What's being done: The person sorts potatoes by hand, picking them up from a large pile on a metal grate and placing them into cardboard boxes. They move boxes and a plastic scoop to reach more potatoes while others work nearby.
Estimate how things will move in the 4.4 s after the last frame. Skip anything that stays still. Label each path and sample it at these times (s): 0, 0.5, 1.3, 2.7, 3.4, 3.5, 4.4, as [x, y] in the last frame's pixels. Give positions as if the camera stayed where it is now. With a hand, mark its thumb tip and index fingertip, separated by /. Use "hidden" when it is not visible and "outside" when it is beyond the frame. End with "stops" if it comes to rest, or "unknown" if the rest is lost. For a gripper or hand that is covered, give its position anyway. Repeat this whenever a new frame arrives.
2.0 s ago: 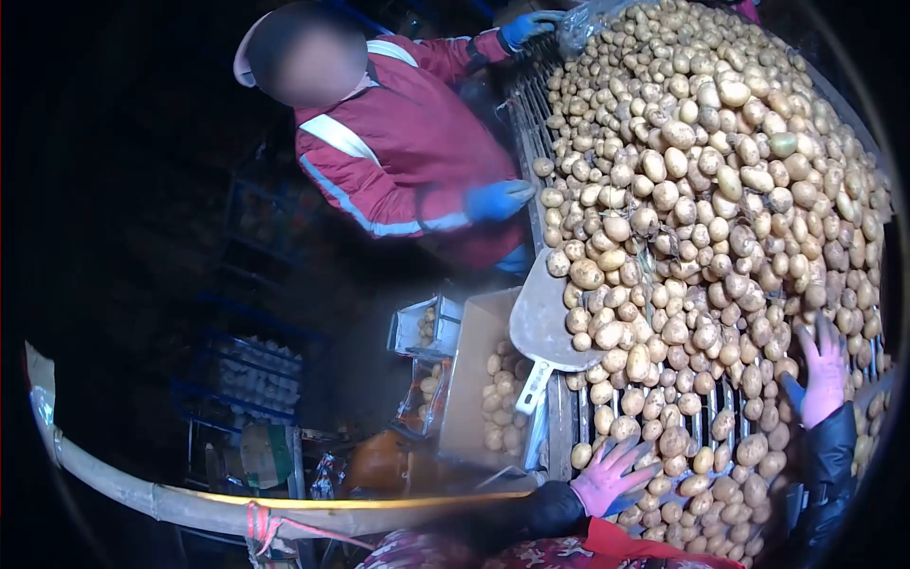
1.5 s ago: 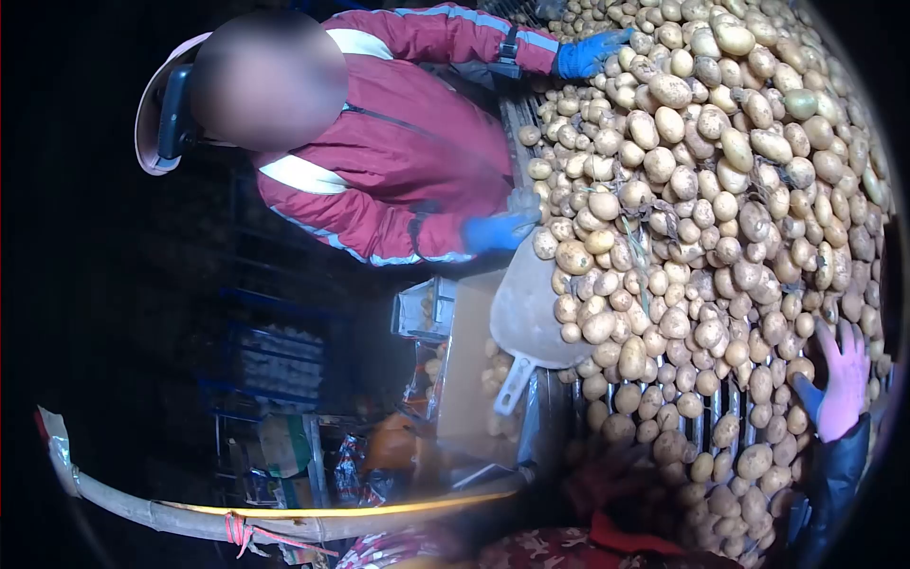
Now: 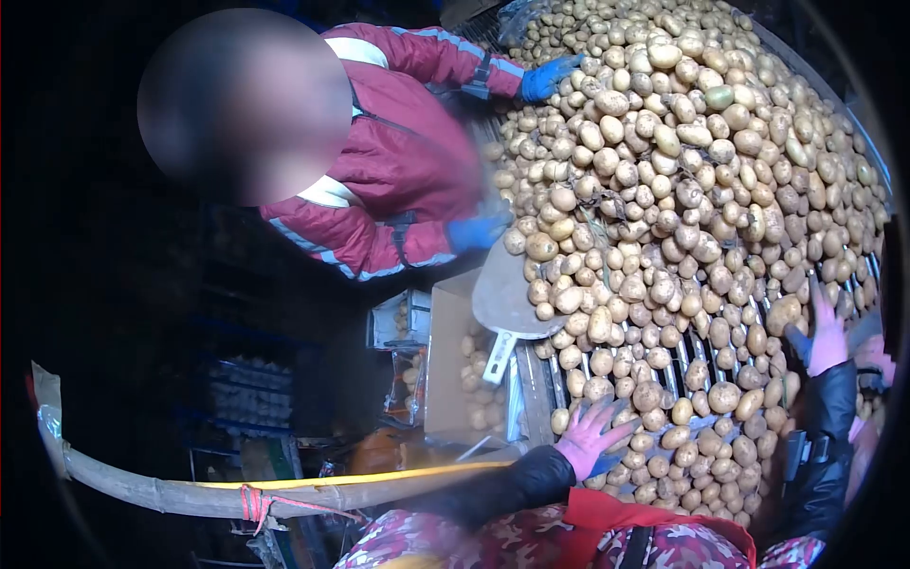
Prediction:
large oblong potato: [783, 314] [783, 314] [783, 314] [611, 426] hidden hidden hidden
oval yellow potato: hidden hidden hidden [725, 393] [713, 427] [683, 447] hidden
left hand: [608, 449]/[632, 422] [607, 443]/[634, 417] [618, 451]/[632, 420] [614, 459]/[617, 428] [423, 448]/[437, 440] [487, 475]/[509, 464] [595, 442]/[599, 418]
right hand: [795, 339]/[815, 282] [753, 438]/[787, 394] [743, 376]/[754, 339] [738, 343]/[740, 306] [686, 450]/[708, 412] [645, 478]/[673, 436] [663, 519]/[663, 497]

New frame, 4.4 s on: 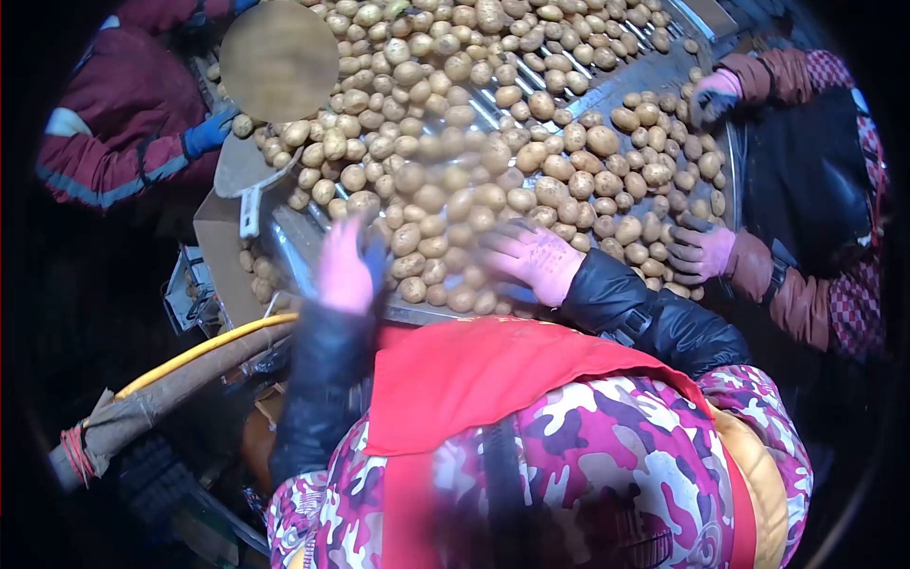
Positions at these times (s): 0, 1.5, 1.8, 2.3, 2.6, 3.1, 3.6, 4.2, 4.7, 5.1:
small round potato: hidden hidden hidden hidden [416, 278] [313, 347] hidden hidden hidden hidden
left hand: [376, 240]/[367, 216] [273, 338]/[290, 323] [323, 330]/[337, 327] [411, 308]/[420, 286] [411, 286]/[419, 244] [329, 338]/[331, 316] [316, 333]/[318, 318] [404, 265]/[385, 225] stops
right hand: [508, 282]/[487, 254] [497, 267]/[470, 234] [551, 220]/[535, 183] [554, 212]/[568, 199] [434, 268]/[419, 219] [400, 255]/[379, 212] [507, 161]/[511, 127] [408, 145]/[395, 112] [519, 80]/[522, 58] [492, 42]/[490, 25]

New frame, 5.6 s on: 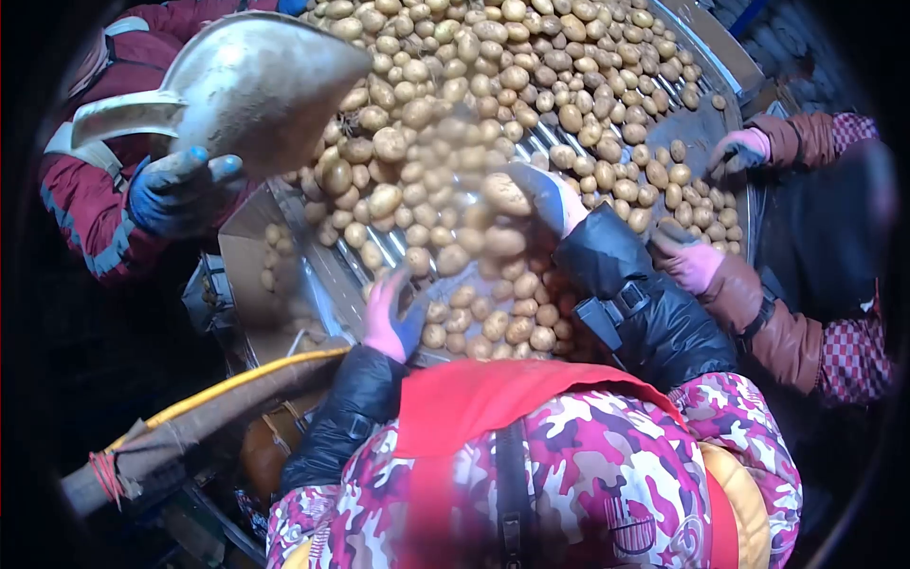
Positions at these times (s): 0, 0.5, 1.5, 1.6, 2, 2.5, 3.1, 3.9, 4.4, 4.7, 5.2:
large oval potato: [506, 195] [406, 315] hidden hidden hidden hidden hidden hidden hidden hidden hidden
left hand: [425, 299]/[411, 266] [393, 301]/[419, 286] [355, 374]/[356, 355] [414, 376]/[404, 352] [442, 312]/[436, 273] [444, 315]/[437, 275] [456, 316]/[444, 259] [445, 350]/[458, 315] [462, 327]/[465, 289] [454, 290]/[452, 267] [391, 287]/[417, 271]
right hand: [511, 177]/[480, 180] [488, 255]/[487, 221] [491, 332]/[479, 294] [491, 329]/[478, 292] [529, 257]/[522, 220] [578, 155]/[601, 124] [579, 149]/[603, 120] [534, 226]/[538, 213] [547, 160]/[547, 152] [541, 185]/[549, 156] [530, 205]/[525, 193]

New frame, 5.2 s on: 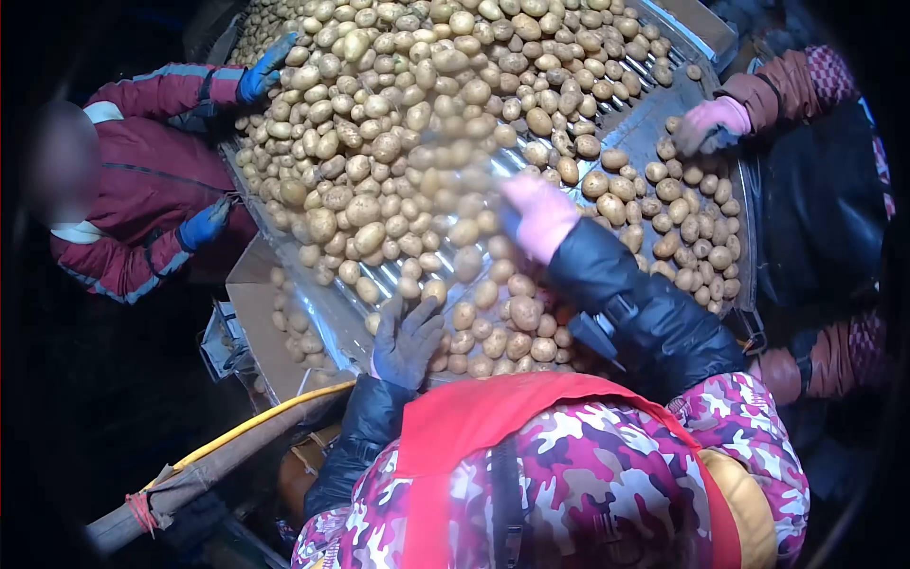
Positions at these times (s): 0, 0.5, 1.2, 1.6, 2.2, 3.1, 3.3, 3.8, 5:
handful of small potatoes: hidden hidden hidden hidden [433, 351] [434, 348] [434, 348] [414, 347] [431, 354]
left hand: [388, 310]/[412, 292] [429, 320]/[450, 301] [423, 335]/[444, 325] [419, 347]/[453, 341] [405, 337]/[441, 335] [413, 324]/[447, 319] [412, 321]/[450, 318] [415, 344]/[440, 312] [427, 333]/[458, 321]
right hand: [501, 212]/[495, 201] [515, 209]/[508, 192] [416, 234]/[408, 220] [384, 208]/[382, 192] [405, 286]/[392, 266] [535, 167]/[544, 150] [543, 173]/[557, 169] [419, 273]/[410, 253] [413, 217]/[412, 206]

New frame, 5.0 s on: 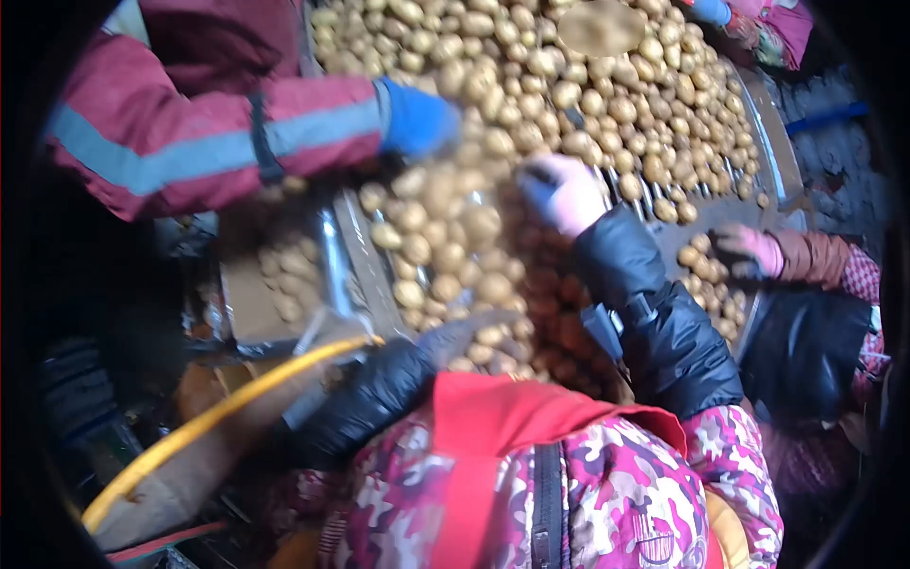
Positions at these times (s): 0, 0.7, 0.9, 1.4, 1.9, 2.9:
left hand: [499, 324]/[515, 316] [480, 343]/[504, 324] [485, 324]/[507, 318] [478, 313]/[507, 319] [477, 312]/[499, 315] [488, 339]/[504, 331]
right hand: [528, 195]/[526, 181] [492, 209]/[489, 205] [512, 217]/[513, 210] [494, 363]/[480, 324] [499, 292]/[488, 263] [465, 165]/[470, 165]

